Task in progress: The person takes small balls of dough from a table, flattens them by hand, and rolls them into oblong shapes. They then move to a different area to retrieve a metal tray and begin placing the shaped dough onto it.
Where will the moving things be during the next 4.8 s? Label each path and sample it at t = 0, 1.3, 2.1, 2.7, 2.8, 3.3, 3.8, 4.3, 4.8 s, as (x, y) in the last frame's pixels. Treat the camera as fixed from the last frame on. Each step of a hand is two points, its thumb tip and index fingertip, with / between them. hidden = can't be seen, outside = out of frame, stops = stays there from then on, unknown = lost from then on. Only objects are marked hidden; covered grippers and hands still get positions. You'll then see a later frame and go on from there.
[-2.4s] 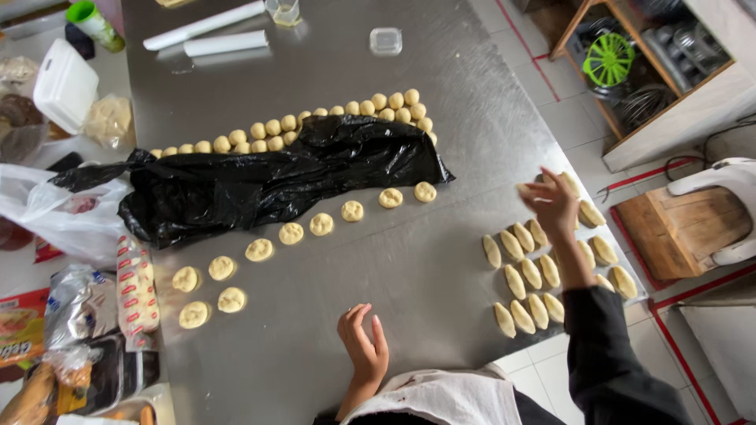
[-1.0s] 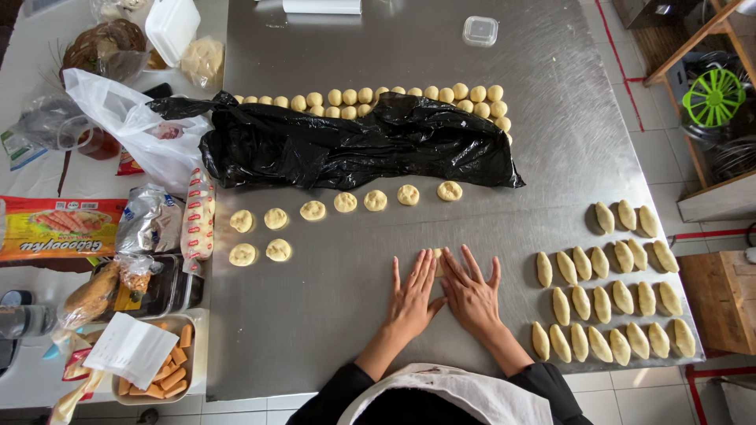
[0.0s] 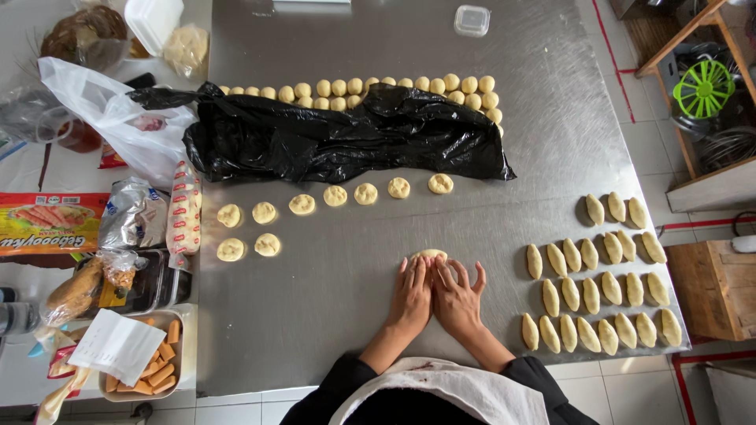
dough piece: (429, 256) (427, 273) (465, 277) (597, 216) stops
dough piece: (441, 183) (441, 183) (441, 183) (441, 183) (441, 183) (425, 231) (430, 238) (434, 253) (437, 262)
left hand: (430, 285)/(429, 260) (428, 301)/(424, 279) (404, 292)/(399, 278) (408, 276)/(405, 263) (409, 275)/(407, 262) (427, 264)/(414, 233) (416, 237)/(412, 227) (434, 274)/(433, 256) (436, 286)/(433, 263)
right hand: (436, 289)/(433, 264) (437, 299)/(432, 276) (456, 280)/(461, 243) (504, 189)/(512, 173) (459, 177)/(467, 165) (427, 226)/(435, 216) (447, 234)/(446, 220) (439, 282)/(437, 256) (441, 290)/(440, 265)

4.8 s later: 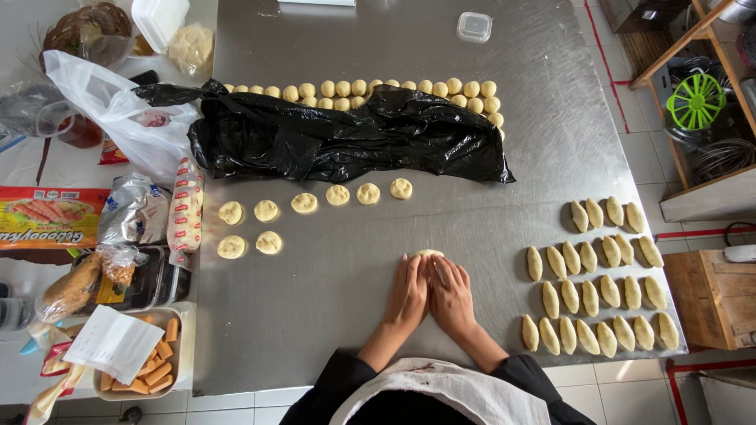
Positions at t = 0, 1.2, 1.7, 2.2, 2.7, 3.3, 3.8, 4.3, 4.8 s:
dough piece: (428, 256) (428, 264) (418, 288) (547, 210) (555, 207) stops
dough piece: (400, 188) (400, 188) (400, 188) (400, 188) (395, 159) (395, 163) (392, 167) (394, 165) (400, 168)
left hand: (427, 280)/(424, 257) (419, 288)/(408, 269) (402, 286)/(390, 267) (396, 276)/(381, 255) (405, 192)/(394, 164) (395, 172)/(395, 164) (391, 178)/(387, 161) (394, 190)/(394, 174) (396, 195)/(395, 174)
right hand: (431, 284)/(431, 259) (432, 279)/(436, 241) (409, 295)/(402, 265) (547, 209)/(555, 194) (406, 191)/(399, 168) (401, 172)/(398, 164) (400, 179)/(399, 162) (399, 192)/(394, 173) (402, 197)/(396, 175)

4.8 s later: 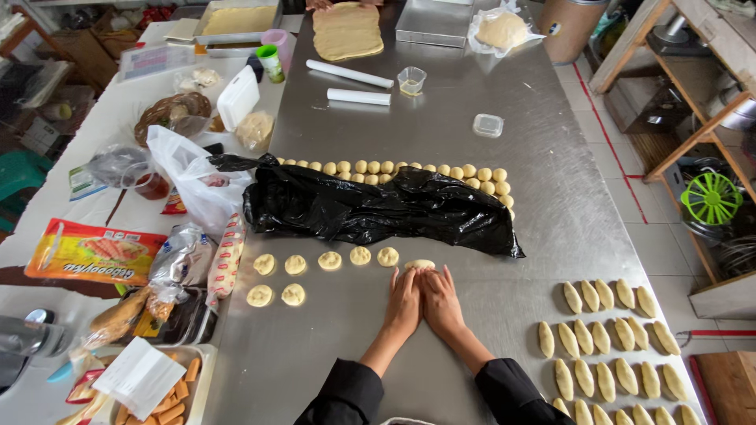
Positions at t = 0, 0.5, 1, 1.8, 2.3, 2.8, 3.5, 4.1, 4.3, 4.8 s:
dough piece: (421, 266) (421, 279) (410, 332) (566, 315) (565, 331) stops
dough piece: (387, 256) (387, 256) (387, 256) (387, 256) (386, 275) (385, 271) (384, 282) (383, 276) (381, 284) (378, 286)
left hand: (419, 287)/(419, 267) (409, 294)/(405, 280) (387, 296)/(380, 284) (396, 294)/(388, 281) (391, 295)/(390, 272) (384, 275)/(385, 257) (383, 290)/(380, 272) (387, 298)/(386, 279) (385, 300)/(382, 280) (386, 305)/(384, 289)
right hand: (425, 290)/(420, 269) (419, 288)/(418, 256) (398, 328)/(396, 301) (554, 313)/(559, 309) (406, 296)/(396, 274) (391, 270)/(389, 259) (393, 294)/(389, 274) (395, 298)/(388, 277) (394, 301)/(390, 279) (398, 298)/(392, 283)

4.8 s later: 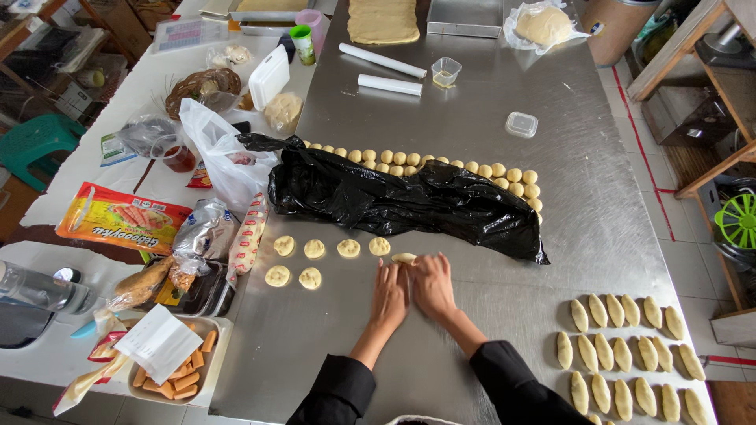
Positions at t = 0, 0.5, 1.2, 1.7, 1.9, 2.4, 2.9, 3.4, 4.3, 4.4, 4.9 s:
dough piece: (404, 257) (403, 275) (573, 308) (563, 317) stops
dough piece: (379, 246) (379, 246) (379, 246) (390, 249) (394, 244) (440, 299) (446, 296) (445, 313) (441, 318) stops
left hand: (406, 280)/(405, 265) (380, 274)/(376, 261) (381, 278)/(372, 267) (400, 273)/(395, 256) (403, 251)/(406, 241) (444, 324)/(452, 307) (442, 307)/(442, 289) (442, 318)/(442, 304) (438, 344)/(438, 323) (437, 341)/(434, 316) (432, 352)/(436, 329)
right hand: (418, 274)/(413, 260) (401, 290)/(401, 255) (565, 301)/(576, 281) (516, 297)/(522, 282) (453, 297)/(454, 280) (465, 317)/(458, 294) (455, 321)/(446, 299) (448, 320)/(447, 308) (449, 347)/(447, 324) (454, 344)/(453, 320) (445, 353)/(444, 330)

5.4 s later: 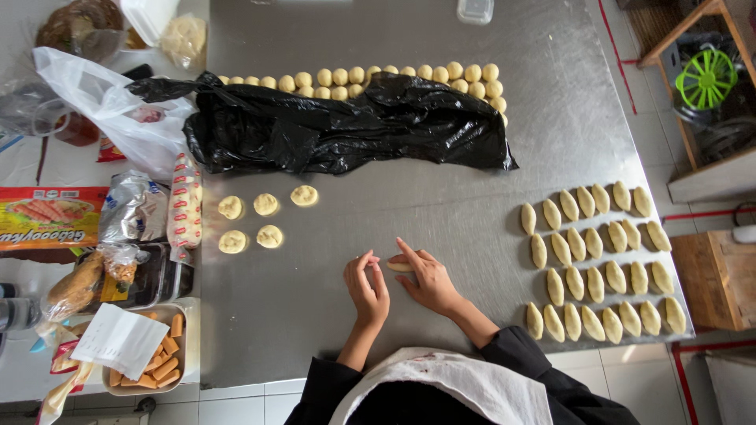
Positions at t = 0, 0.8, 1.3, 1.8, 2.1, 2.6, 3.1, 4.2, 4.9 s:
dough piece: (399, 267) (528, 260) (517, 286) stops
dough piece: (269, 236) (269, 236) (254, 217) (380, 232) (386, 238) (393, 236) (398, 246) (393, 251) (383, 276)
left hand: (375, 264)/(371, 252) (368, 256)/(363, 243) (265, 213)/(259, 202) (385, 236)/(388, 225) (387, 259)/(389, 244) (393, 233)/(392, 221) (403, 258)/(395, 236) (398, 285)/(395, 261) (364, 274)/(360, 263)
right hand: (398, 280)/(398, 238) (519, 268)/(519, 251) (433, 234)/(433, 217) (410, 237)/(402, 225) (412, 257)/(402, 238) (403, 233)/(400, 222) (410, 257)/(408, 236) (405, 283)/(397, 257) (390, 291)/(384, 255)

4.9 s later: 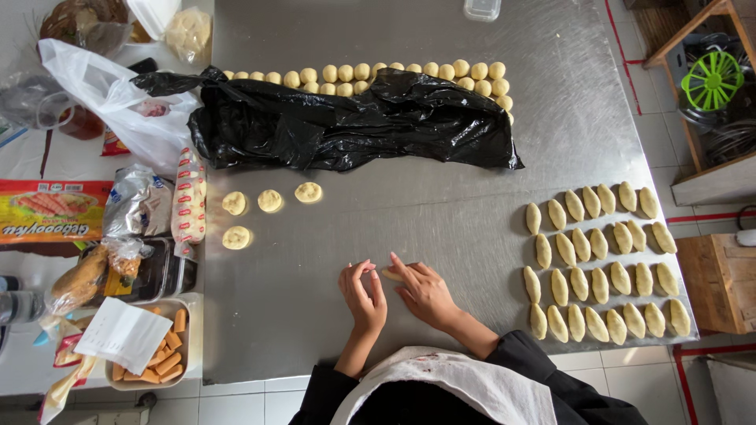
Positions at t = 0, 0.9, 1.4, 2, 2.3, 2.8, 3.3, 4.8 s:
dough piece: (392, 274) (472, 260) (514, 252) stops
dough piece: (308, 192) (308, 192) (333, 204) (408, 243) (407, 243) (407, 245) (402, 239) (508, 205)
left hand: (372, 273)/(368, 262) (341, 233)/(328, 217) (346, 196)/(345, 196) (407, 262)/(404, 247) (406, 234)/(404, 226) (413, 263)/(404, 244) (411, 270)/(406, 248) (381, 275)/(373, 263)
right hand: (397, 291)/(393, 254) (489, 238)/(496, 220) (437, 235)/(437, 216) (423, 258)/(418, 247) (414, 237)/(410, 228) (421, 261)/(419, 242) (419, 271)/(414, 250) (511, 202)/(524, 185)

